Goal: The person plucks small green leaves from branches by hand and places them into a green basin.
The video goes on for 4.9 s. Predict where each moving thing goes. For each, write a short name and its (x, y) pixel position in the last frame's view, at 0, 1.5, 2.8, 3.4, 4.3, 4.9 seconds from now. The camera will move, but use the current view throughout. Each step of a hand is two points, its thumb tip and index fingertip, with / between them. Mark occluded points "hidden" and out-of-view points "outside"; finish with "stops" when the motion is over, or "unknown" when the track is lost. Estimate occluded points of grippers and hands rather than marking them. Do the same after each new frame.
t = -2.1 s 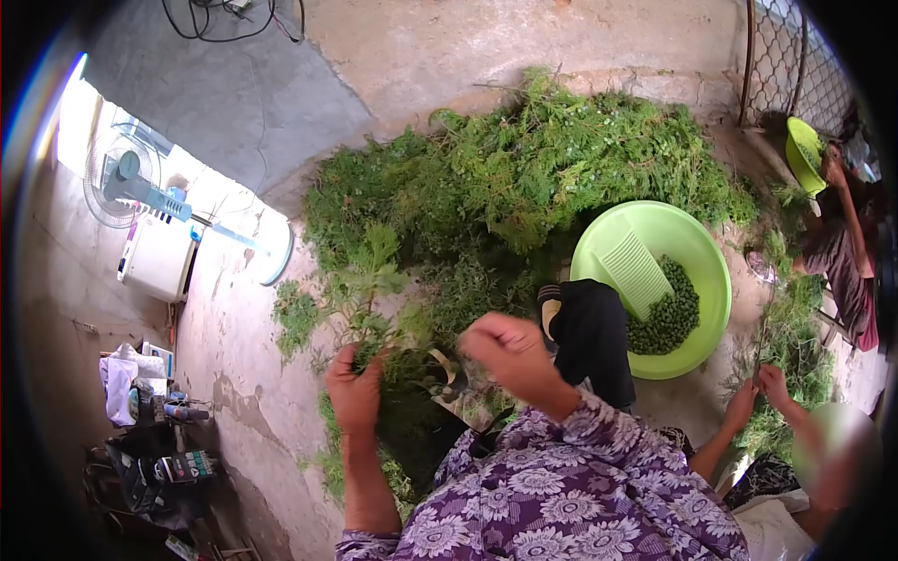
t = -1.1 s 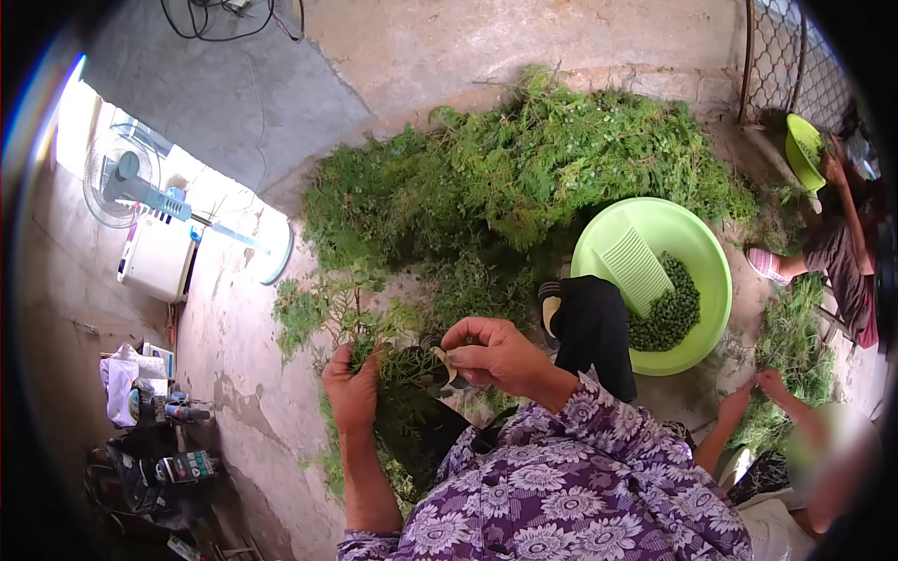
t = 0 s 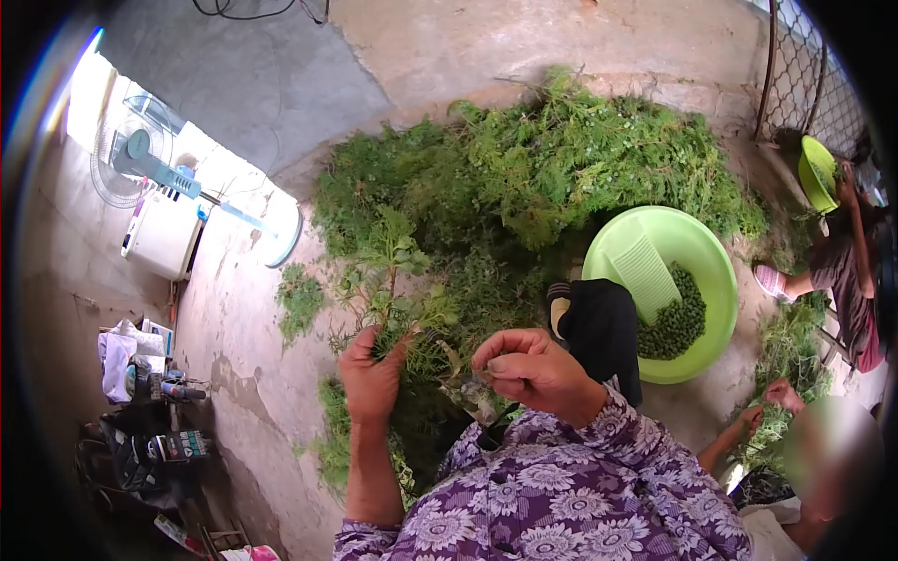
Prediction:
leafy green branch: (389, 314) (368, 326) (360, 329) (369, 319) stops
left hand: (401, 343)/(395, 331) (376, 336)/(370, 339) (371, 336)/(361, 331) (379, 337)/(372, 330) (385, 338)/(377, 328) (383, 343)/(376, 336)
right hand: (497, 359)/(484, 356) (447, 398)/(455, 416) (435, 395)/(440, 384) (439, 375)/(445, 376) (441, 365)/(438, 364) (476, 341)/(469, 338)

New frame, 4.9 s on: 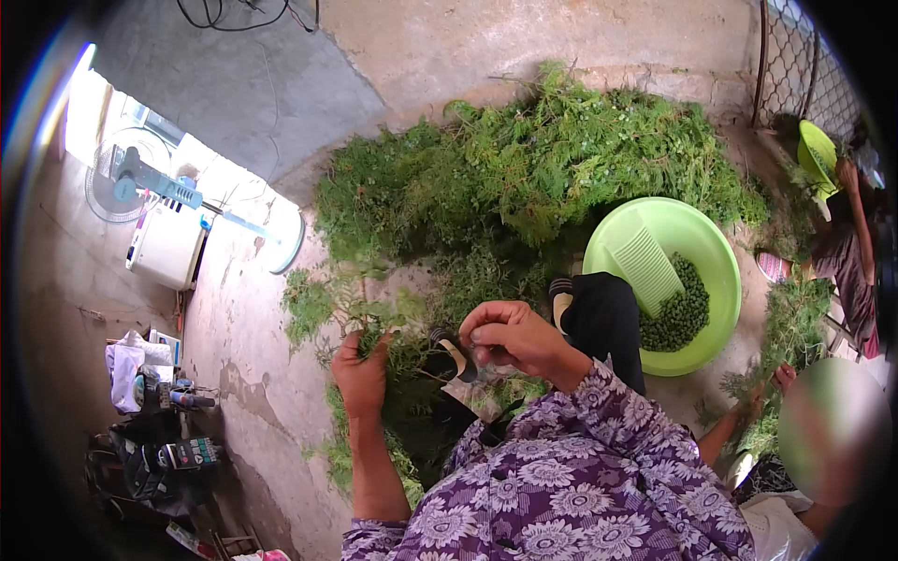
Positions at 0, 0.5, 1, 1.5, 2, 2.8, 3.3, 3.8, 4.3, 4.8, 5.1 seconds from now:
leafy green branch: (370, 325) (405, 320) (414, 321) (412, 325) (410, 324) (434, 319) (435, 326) (400, 333) (416, 328) (404, 332) (419, 321)
left hand: (383, 343)/(375, 336) (410, 346)/(409, 336) (426, 350)/(417, 336) (419, 351)/(410, 343) (422, 353)/(417, 343) (438, 354)/(429, 339) (444, 363)/(434, 345) (409, 361)/(404, 349) (422, 360)/(418, 346) (407, 356)/(400, 347) (420, 356)/(416, 345)
right hand: (471, 337)/(465, 335) (447, 345)/(436, 344) (445, 349)/(438, 340) (644, 270)/(649, 260) (700, 278)/(700, 280) (536, 284)/(521, 285) (482, 322)/(475, 305) (503, 304)/(496, 296) (463, 326)/(455, 327) (491, 319)/(489, 317) (458, 341)/(445, 336)

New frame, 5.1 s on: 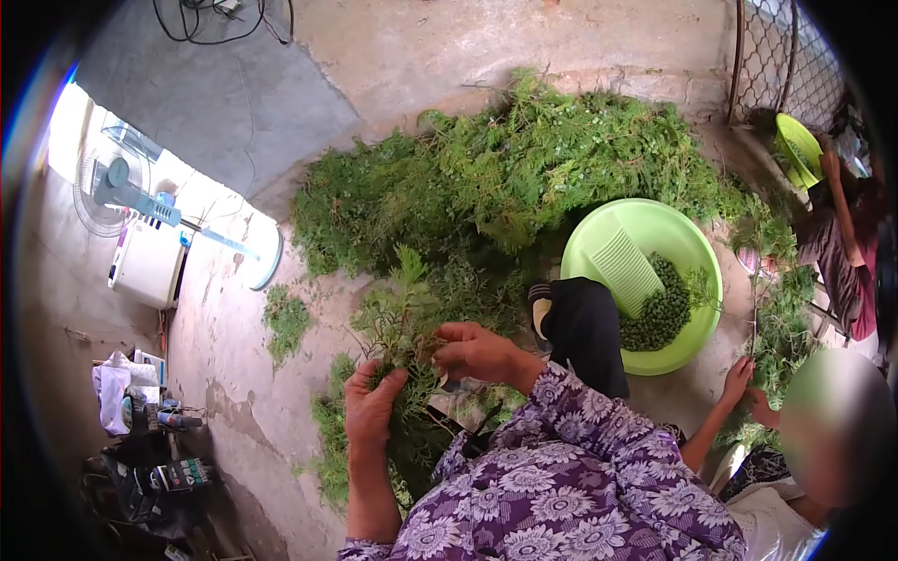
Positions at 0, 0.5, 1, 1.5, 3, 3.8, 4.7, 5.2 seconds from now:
leafy green branch: (397, 337) (405, 341) (411, 337) (405, 338) (420, 341) (420, 343) (433, 351) (437, 355)
left hand: (400, 371)/(395, 360) (408, 371)/(404, 358) (411, 369)/(409, 364) (405, 372)/(405, 370) (413, 371)/(407, 368) (415, 373)/(407, 369) (427, 377)/(420, 371) (432, 384)/(425, 376)
right hand: (437, 355)/(424, 349) (434, 347)/(424, 339) (449, 355)/(448, 349) (472, 341)/(461, 335) (461, 334)/(457, 338) (471, 316)/(474, 314) (440, 359)/(438, 343) (458, 355)/(458, 352)

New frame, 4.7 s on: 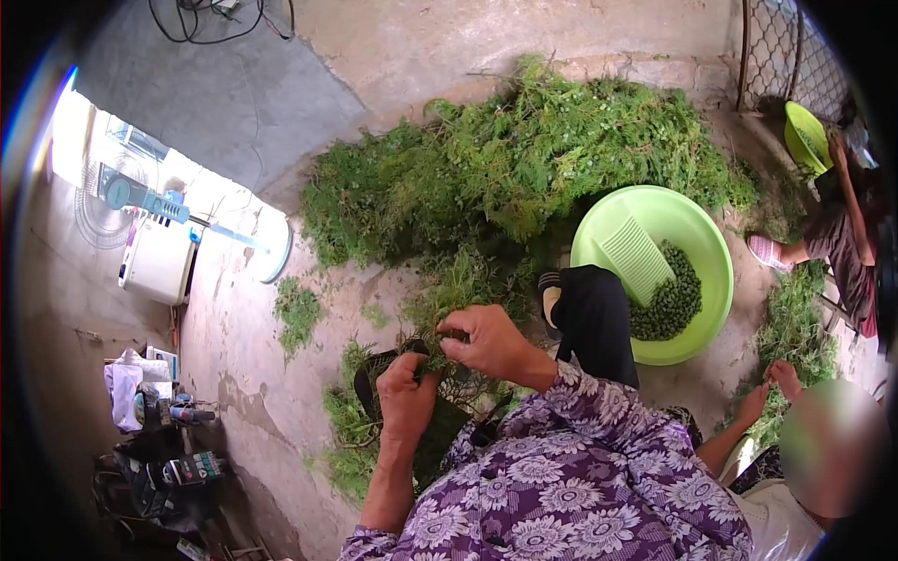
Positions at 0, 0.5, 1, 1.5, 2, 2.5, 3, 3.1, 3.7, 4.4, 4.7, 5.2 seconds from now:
leafy green branch: (439, 341) (443, 345) (431, 340) (436, 341) (401, 337) (430, 327) (431, 324) (427, 325) (399, 336) (293, 341) (297, 328) (369, 358)
left hand: (433, 368)/(426, 361) (438, 375)/(430, 366) (420, 368)/(409, 361) (427, 366)/(421, 360) (398, 368)/(397, 364) (426, 360)/(423, 351) (414, 372)/(403, 347) (402, 375)/(387, 345) (398, 363)/(381, 344) (289, 361)/(296, 368) (291, 354)/(289, 355) (370, 369)/(367, 373)
right hand: (446, 349)/(444, 333) (463, 345)/(463, 342) (483, 342)/(476, 339) (452, 368)/(457, 371) (642, 262)/(651, 248) (497, 344)/(486, 335) (433, 353)/(422, 343) (426, 355)/(415, 346) (393, 383)/(377, 368) (403, 366)/(391, 339) (384, 338)/(375, 293) (388, 359)/(391, 333)

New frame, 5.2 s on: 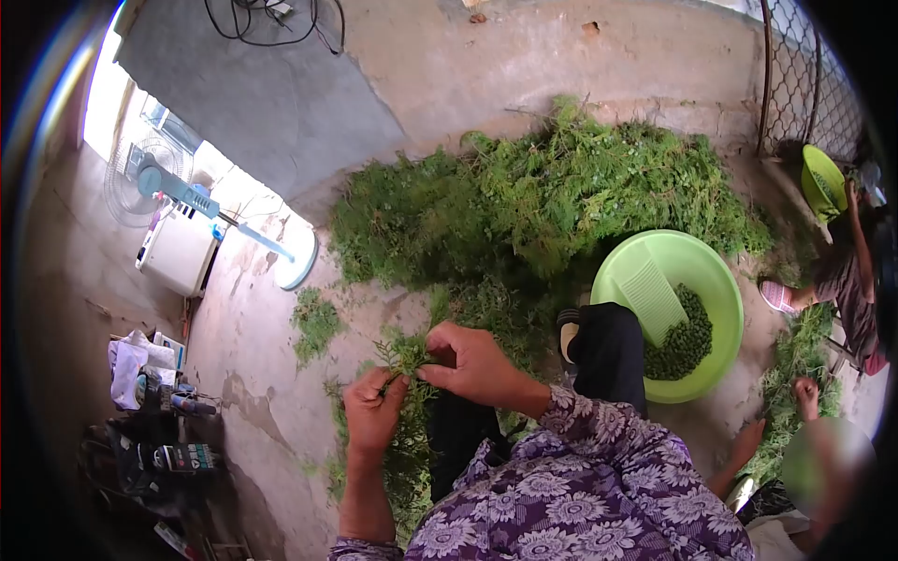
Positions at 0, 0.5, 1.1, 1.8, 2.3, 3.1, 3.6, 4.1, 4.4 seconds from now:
leafy green branch: (404, 369) (420, 373) (421, 374) (422, 371) (430, 380) (416, 373) (426, 376) (429, 372) (413, 363)
left hand: (404, 379)/(400, 382) (415, 384)/(414, 387) (409, 383)/(405, 401) (411, 381)/(406, 398) (427, 391)/(426, 403) (406, 384)/(397, 404) (413, 392)/(409, 407) (408, 395)/(408, 407) (406, 378)/(402, 396)
right hand: (426, 370)/(430, 347) (442, 371)/(446, 362) (475, 362)/(468, 358) (445, 365)/(435, 372) (448, 379)/(452, 375) (449, 374)/(443, 377) (464, 364)/(468, 373) (502, 333)/(504, 342) (479, 350)/(472, 349)

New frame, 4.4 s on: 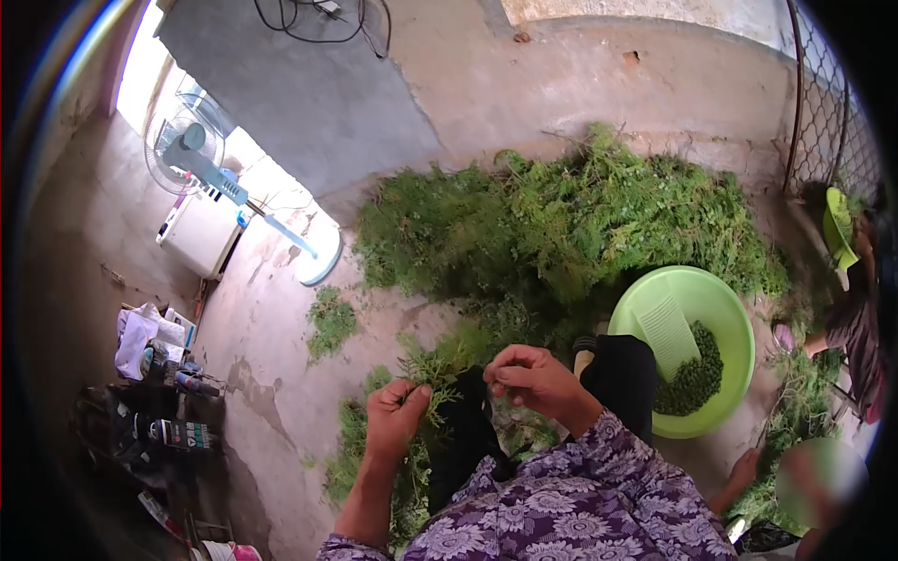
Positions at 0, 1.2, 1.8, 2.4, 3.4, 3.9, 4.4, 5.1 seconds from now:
leafy green branch: (436, 376) (458, 390) (470, 402) (476, 422) (476, 443) (458, 441) (441, 439) (462, 416)
left hand: (427, 389)/(421, 406) (446, 406)/(443, 406) (465, 417)/(461, 413) (468, 432)/(460, 431) (468, 449)/(467, 442) unknown
right hand: (503, 370)/(495, 368) (522, 342)/(511, 346) (497, 382)/(493, 387) (496, 410)/(499, 414) (499, 395)/(491, 413) (493, 443)/(483, 441) (557, 379)/(550, 378) (483, 423)/(485, 409)

